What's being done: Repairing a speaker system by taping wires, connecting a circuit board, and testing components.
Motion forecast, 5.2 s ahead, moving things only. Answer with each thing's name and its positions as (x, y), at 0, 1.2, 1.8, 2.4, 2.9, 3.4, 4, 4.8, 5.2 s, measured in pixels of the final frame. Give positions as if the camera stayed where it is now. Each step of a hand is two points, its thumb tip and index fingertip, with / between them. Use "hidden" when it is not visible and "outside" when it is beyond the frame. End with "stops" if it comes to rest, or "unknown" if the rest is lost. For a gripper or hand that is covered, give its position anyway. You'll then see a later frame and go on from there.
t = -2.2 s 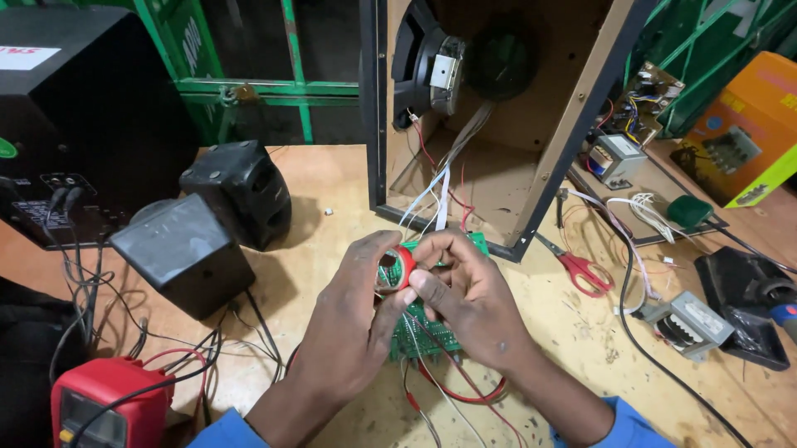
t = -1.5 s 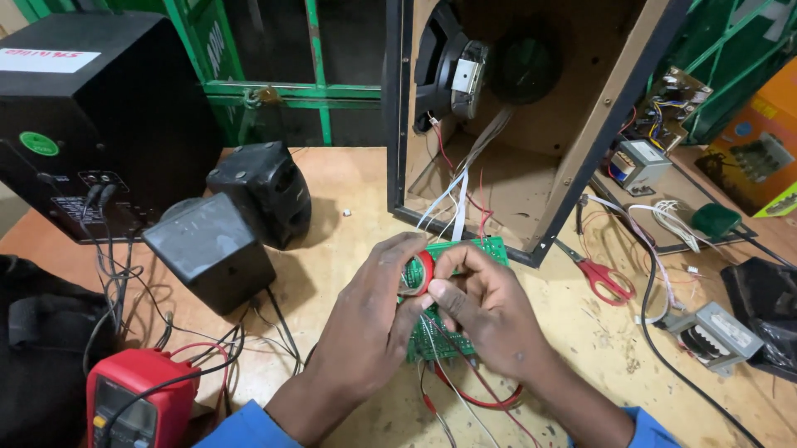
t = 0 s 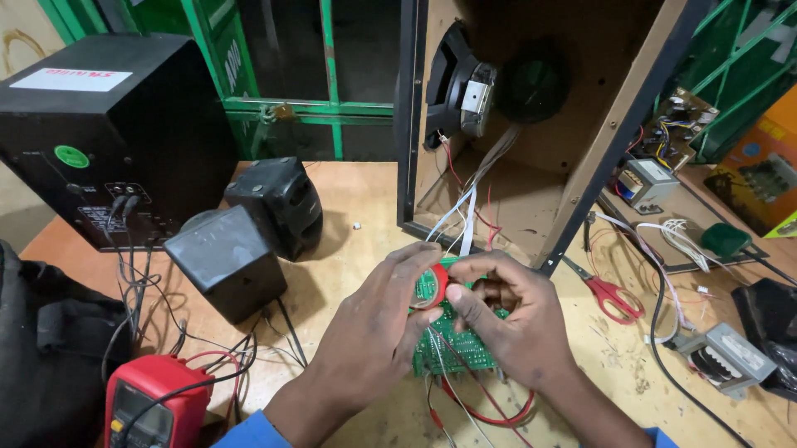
red tape roll: (430, 286) (423, 321) (411, 304) (381, 294) (398, 309) (414, 310) (443, 329) hidden hidden
red-handled scissors: (604, 291) (604, 291) (604, 291) (594, 293) (607, 291) (666, 239) (536, 336) (614, 319) (584, 326)
strip of red tape: hidden hidden hidden hidden hidden hidden hidden (360, 247) (414, 277)
left hand: (438, 303)/(439, 251) (452, 331)/(451, 310) (426, 306)/(428, 302) (378, 256)/(407, 276) (408, 286)/(429, 260) (429, 296)/(442, 258) (454, 345)/(479, 288) (386, 306)/(366, 253) (407, 285)/(422, 244)
right hand: (449, 292)/(451, 281) (482, 275)/(480, 287) (621, 281)/(619, 275) (609, 318)/(613, 297) (615, 301)/(623, 290) (669, 245)/(673, 242) (551, 361)/(513, 329) (621, 343)/(621, 330) (597, 307)/(582, 311)

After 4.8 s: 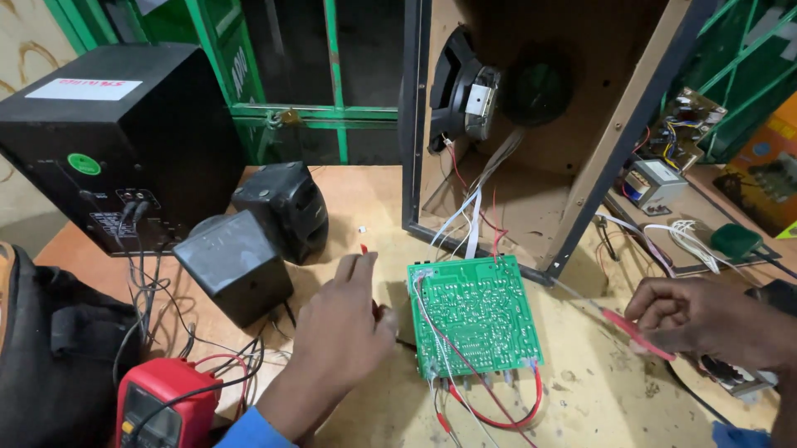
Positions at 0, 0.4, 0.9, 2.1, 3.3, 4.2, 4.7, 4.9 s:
red-handled scissors: (619, 321) (607, 332) stops
green circuit board: (474, 316) (474, 316) (474, 316) (479, 319) (499, 337) stops
strip of red tape: (365, 250) (419, 280) (431, 290) (501, 237) (467, 258) (455, 261) (462, 260) (455, 265)
thin red and white wire pair: (453, 361) (453, 361) (453, 361) (446, 265) (455, 271) (452, 268) (453, 273) (447, 276)
left hand: (392, 309)/(371, 256) (411, 288)/(426, 247) (428, 301)/(434, 249) (427, 277)/(428, 273) (431, 276)/(438, 275) (444, 265)/(448, 271) (432, 272)/(438, 274) (429, 274)/(435, 282)
right hand: (628, 345)/(628, 333) (603, 309)/(587, 313) (441, 284)/(446, 294) (480, 259)/(507, 244) (465, 267)/(464, 269) (458, 264)/(459, 259) (470, 264)/(468, 260) (465, 268)/(460, 268)

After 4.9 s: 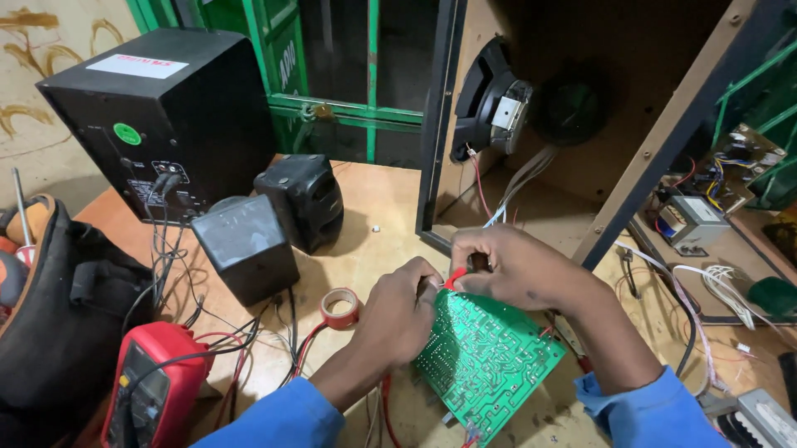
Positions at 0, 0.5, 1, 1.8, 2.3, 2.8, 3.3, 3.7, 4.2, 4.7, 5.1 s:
green circuit board: (486, 357) (480, 357) (480, 357) (471, 358) (464, 360) (464, 361) (467, 358) (466, 356) (457, 361) (463, 356) (463, 358)
strip of red tape: (456, 277) (446, 278) (445, 270) (436, 270) (427, 279) (430, 284) (433, 289) (436, 293) (434, 294) (437, 281) (439, 271)
thin red and white wire pair: (440, 286) (434, 286) (430, 283) (422, 282) (421, 281) (421, 280) (420, 279) stops
left hand: (430, 282)/(436, 292) (427, 278)/(438, 289) (436, 289)/(439, 288) (430, 284)/(432, 290) (421, 288)/(424, 297) (419, 290)/(419, 305) (411, 270)/(409, 281) (424, 278)/(421, 285) (425, 272)/(423, 288) (429, 267)/(432, 281) (425, 277)/(421, 283)
right hand: (466, 282)/(460, 281) (452, 283)/(453, 278) (453, 283)/(451, 273) (446, 286)/(449, 286) (438, 294)/(449, 297) (431, 300)/(446, 301) (454, 289)/(440, 287) (449, 283)/(444, 287) (425, 314)/(445, 289) (443, 277)/(448, 277) (443, 275)/(443, 272)

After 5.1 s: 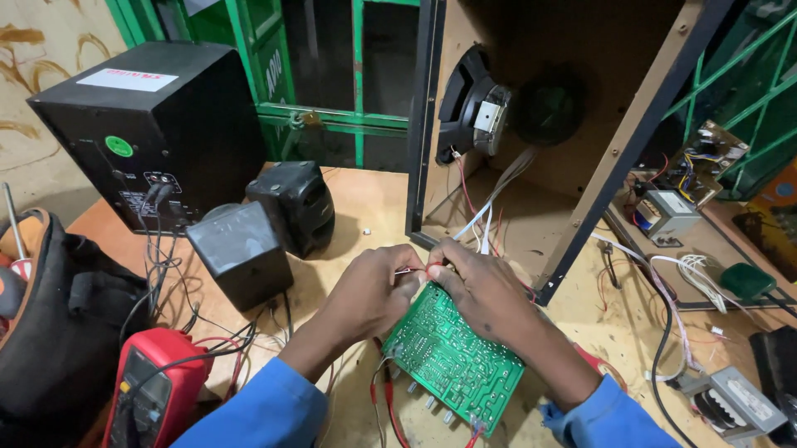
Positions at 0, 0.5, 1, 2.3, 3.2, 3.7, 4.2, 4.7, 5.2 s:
green circuit board: (456, 351) (455, 350) (456, 352) (460, 364) (461, 363) (462, 364) (460, 369) (463, 361) (466, 363)
strip of red tape: (430, 269) (428, 270) hidden (424, 287) (425, 288) (419, 289) (419, 290) (427, 299) (436, 270)
thin red and white wire pair: (408, 271) (410, 275) (407, 275) (404, 280) (403, 278) (400, 278) (400, 277) (412, 304) (426, 298)
left hand: (417, 274)/(413, 280) (419, 280)/(411, 286) (412, 282)/(412, 282) (410, 277)/(409, 282) (410, 286)/(411, 286) (411, 286)/(413, 285) (408, 283)/(410, 281) (408, 310)/(408, 315) (417, 301)/(408, 311)
right hand: (434, 272)/(434, 270) (433, 269)/(436, 262) (429, 285)/(423, 282) (425, 294)/(427, 301) (430, 280)/(427, 278) (423, 303)/(416, 292) (415, 299)/(420, 301) (433, 315)/(427, 275) (456, 305)/(469, 305)

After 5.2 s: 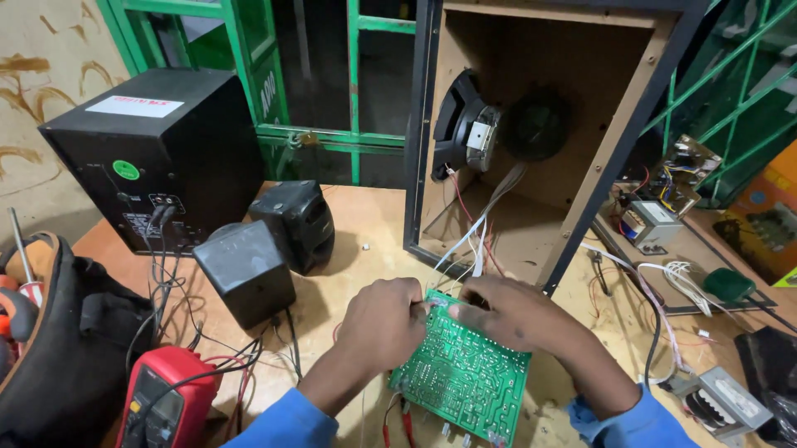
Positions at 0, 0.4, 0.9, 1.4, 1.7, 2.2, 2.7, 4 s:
red tape roll: (352, 349) (352, 349) (352, 349) (352, 349) (352, 349) (352, 349) (352, 349) (388, 322)
green circuit board: (463, 370) (456, 364) (476, 280) (472, 290) (465, 282) (470, 288) stops
strip of red tape: (433, 280) (439, 260) (446, 236) (436, 245) (430, 250) (425, 256) stops
thin red and white wire pair: (423, 306) (422, 293) (420, 275) (419, 310) (415, 333) (405, 336) (400, 351) (370, 405)
left hand: (415, 310)/(407, 320) (402, 314)/(403, 321) (418, 288)/(421, 295) (406, 322)/(414, 341) (413, 354)/(419, 375) (409, 356)/(417, 364) (410, 366)/(413, 373) (395, 348)/(384, 265)
right hand: (452, 313)/(465, 312) (427, 436)/(436, 283) (441, 337)/(466, 212) (443, 352)/(425, 240) (425, 336)/(409, 282) (431, 329)/(414, 285) (410, 336)/(408, 329) (411, 330)/(406, 304)

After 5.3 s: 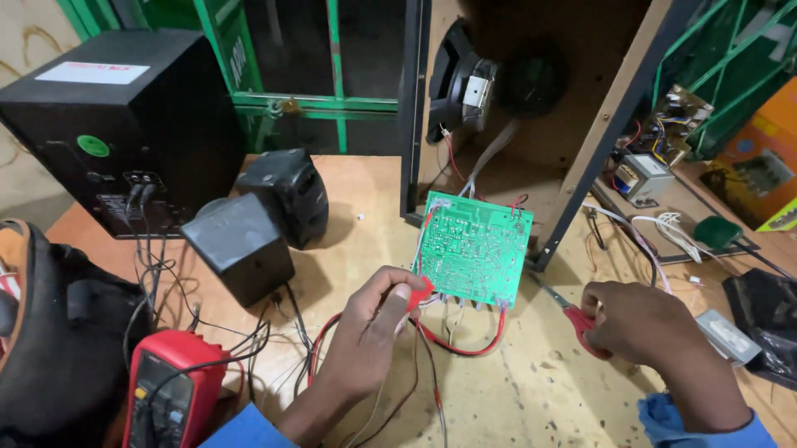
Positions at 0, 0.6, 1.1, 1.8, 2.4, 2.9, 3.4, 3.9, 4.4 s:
red tape roll: (402, 302) (391, 320) (396, 316) (367, 308) (350, 303) stops
red-handled scissors: (578, 320) (602, 340) (479, 326) (580, 359) hidden hidden (619, 358) (619, 358) hidden
strip of red tape: hidden hidden (414, 280) (382, 248) (439, 254) (452, 203) (461, 198) (460, 191) (439, 259)
thin red and white wire pair: (405, 363) (405, 363) (405, 363) (405, 363) (405, 363) (427, 239) (430, 255) (421, 277) (421, 286)
left hand: (405, 285)/(425, 290) (393, 296)/(421, 258) (404, 301)/(431, 264) (385, 297)/(389, 251) (448, 326)/(415, 232) (424, 267)/(416, 236) (410, 269)/(425, 256) (413, 288)/(430, 299) (414, 297)/(427, 297)
right hand: (608, 342)/(593, 325) (620, 357)/(593, 331) (495, 340)/(474, 323) (601, 369)/(596, 367) (443, 262)/(445, 275) (442, 226)/(449, 210) (434, 234)/(458, 203) (432, 232)/(460, 194) (435, 259)/(442, 270)

